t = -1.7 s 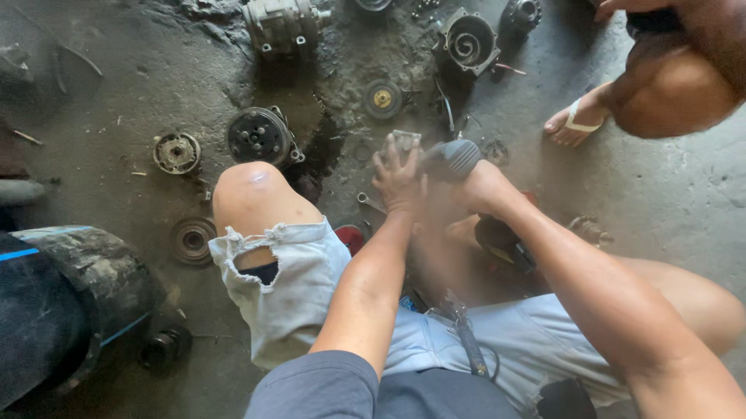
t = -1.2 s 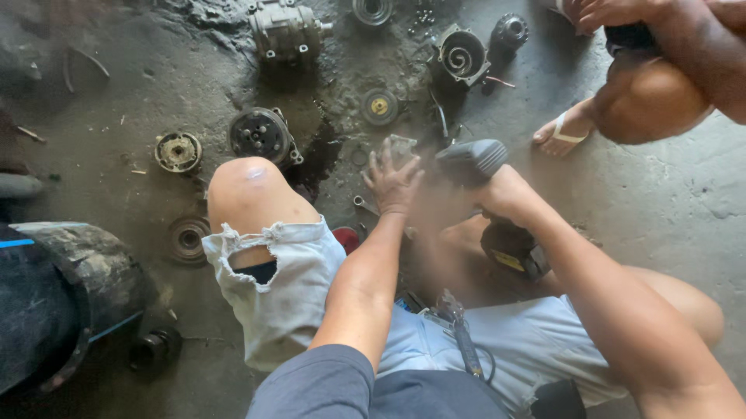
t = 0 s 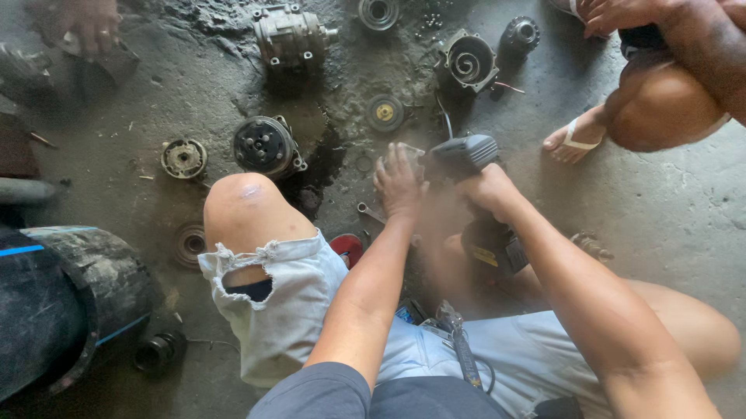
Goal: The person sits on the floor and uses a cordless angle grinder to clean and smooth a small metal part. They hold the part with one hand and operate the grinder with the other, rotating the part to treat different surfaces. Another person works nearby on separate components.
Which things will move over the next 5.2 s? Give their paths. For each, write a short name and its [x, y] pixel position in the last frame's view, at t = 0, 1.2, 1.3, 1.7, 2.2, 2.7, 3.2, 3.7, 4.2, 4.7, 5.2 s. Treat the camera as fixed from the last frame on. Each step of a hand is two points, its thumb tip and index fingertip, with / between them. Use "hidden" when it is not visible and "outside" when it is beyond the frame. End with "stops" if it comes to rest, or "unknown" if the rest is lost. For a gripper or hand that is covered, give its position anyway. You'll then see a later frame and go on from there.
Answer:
gray cordless impact wrench: [476, 184] [475, 173] [473, 171] [468, 169] [471, 169] [472, 171] [475, 167] [501, 178] [496, 163] [478, 150] [525, 195]
small silver compressor housing: [406, 163] [411, 161] [410, 160] [411, 159] [412, 160] [414, 160] [415, 157] [421, 156] [428, 161] [423, 155] [430, 169]
left hand: [429, 180]/[399, 140] [434, 178]/[399, 142] [435, 178]/[399, 142] [436, 176]/[399, 140] [438, 177]/[402, 142] [439, 177]/[399, 141] [441, 174]/[402, 141] [439, 175]/[408, 134] [437, 184]/[422, 140] [438, 182]/[418, 133] [448, 178]/[443, 146]
right hand: [458, 188]/[458, 188] [452, 172]/[450, 164] [445, 167]/[449, 165] [447, 173]/[451, 175] [449, 175]/[455, 176] [452, 177]/[457, 178] [455, 176]/[458, 177] [482, 185]/[480, 173] [492, 183]/[483, 163] [486, 175]/[478, 163] [506, 200]/[506, 199]

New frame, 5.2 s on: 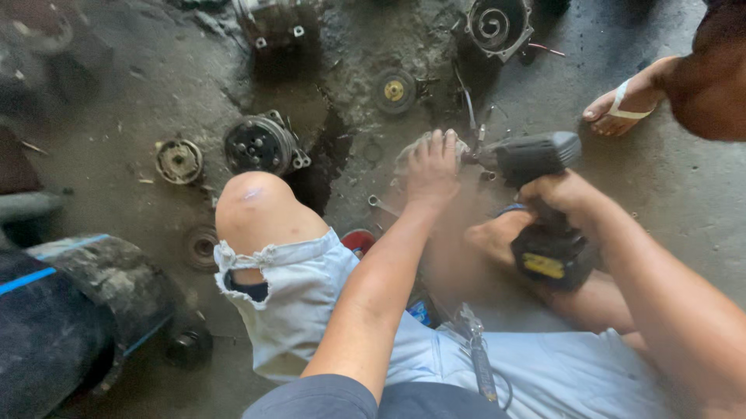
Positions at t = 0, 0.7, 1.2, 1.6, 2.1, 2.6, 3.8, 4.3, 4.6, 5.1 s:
gray cordless impact wrench: [542, 189] [501, 168] [536, 178] [554, 208] [522, 207] [507, 211] [516, 209] [519, 198] [500, 188] [508, 195]
small silver compressor housing: [434, 157] [428, 150] [424, 151] [412, 160] [381, 161] [393, 170] [427, 167] stops
left hand: [454, 167]/[448, 131] [448, 170]/[419, 129] [444, 177]/[432, 130] [438, 154]/[430, 139] [375, 119]/[373, 111] [405, 144]/[399, 122] [456, 175]/[438, 151] [458, 174]/[439, 150] [447, 162]/[426, 145] [457, 169]/[433, 144]
right hand: [519, 194]/[520, 191] [479, 177]/[478, 177] [509, 186]/[510, 179] [530, 220]/[531, 203] [504, 221]/[504, 213] [494, 221]/[495, 216] [493, 222]/[496, 210] [498, 213]/[496, 195] [482, 206]/[481, 185] [486, 211]/[487, 205]

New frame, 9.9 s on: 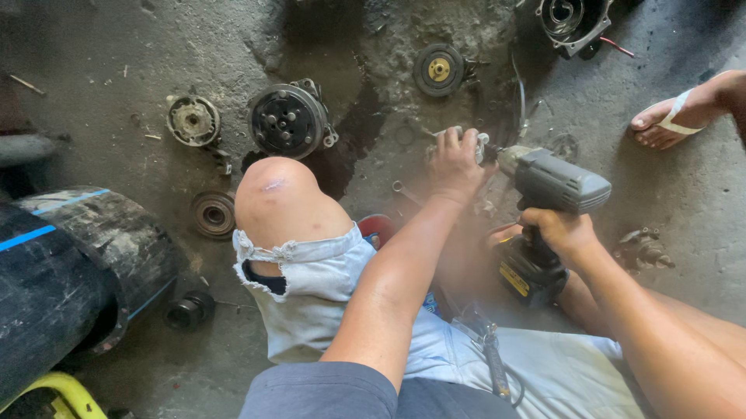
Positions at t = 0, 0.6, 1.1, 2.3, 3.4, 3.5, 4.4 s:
gray cordless impact wrench: [550, 206] [549, 205] [548, 206] [580, 259] hidden hidden hidden
small silver compressor housing: [460, 149] [460, 149] [460, 149] [455, 147] [464, 180] [460, 186] [444, 146]
left hand: [497, 167]/[475, 135] [496, 166]/[474, 135] [497, 165]/[473, 135] [486, 142]/[479, 119] [466, 203]/[474, 161] [460, 205]/[471, 164] [460, 156]/[439, 105]
right hand: [526, 215]/[524, 207] [523, 217]/[525, 206] [520, 216]/[522, 207] [542, 251]/[544, 244] [472, 208]/[484, 189] [462, 211]/[480, 200] [464, 137]/[466, 150]

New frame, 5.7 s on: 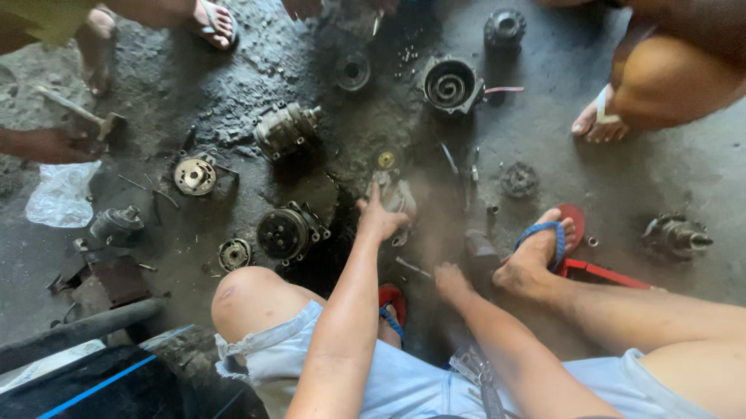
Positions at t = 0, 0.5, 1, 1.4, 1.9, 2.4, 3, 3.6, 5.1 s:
small silver compressor housing: [394, 201] [391, 198] [395, 199] [404, 202] [394, 218] [378, 222] [385, 222] [399, 218] [448, 207]
silver combination wrench: [420, 271] [436, 214] [439, 189] [469, 191] outside outside [620, 417] hidden hidden
red and black socket case: [606, 277] [606, 277] [606, 277] [606, 277] [606, 277] [606, 277] [645, 309] [681, 347] [605, 280]
left hand: [408, 222]/[370, 174] [407, 210]/[372, 169] [411, 212]/[377, 169] [423, 220]/[388, 178] [405, 194]/[344, 189] [377, 208]/[326, 218] [382, 209]/[331, 215] [410, 203]/[351, 197] [463, 204]/[413, 191]
right hand: [431, 274]/[431, 267] [460, 216]/[461, 223] [425, 206]/[424, 206] [487, 222]/[497, 222] outside [634, 417]/outside [623, 329]/[657, 326] [630, 346]/[642, 352] outside

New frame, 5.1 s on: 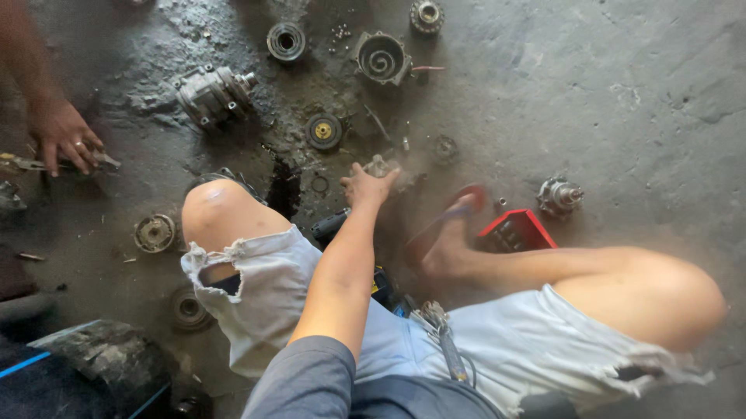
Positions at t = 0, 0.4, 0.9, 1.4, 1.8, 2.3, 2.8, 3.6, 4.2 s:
small silver compressor housing: [385, 176] [387, 174] [389, 182] [386, 183] [388, 184] [386, 186] [391, 191] [397, 194] [399, 196]
long ratchet handle: hidden [480, 165] [418, 190] [419, 206] [417, 199] [417, 203] [424, 207] [424, 221] [422, 227]
left hand: [398, 171]/[351, 162] [406, 184]/[358, 161] [403, 204]/[371, 166] [402, 202]/[368, 169] [402, 207]/[368, 172] [397, 201]/[368, 174] [398, 209]/[374, 181] [415, 214]/[388, 180] [414, 216]/[395, 176]
right hand: [652, 237]/[673, 220] [482, 98]/[486, 107] [409, 137]/[403, 146] [412, 147]/[400, 163] [404, 145]/[397, 153] [409, 146]/[404, 164] [416, 154]/[406, 167] [425, 222]/[428, 233] [423, 225]/[423, 235]

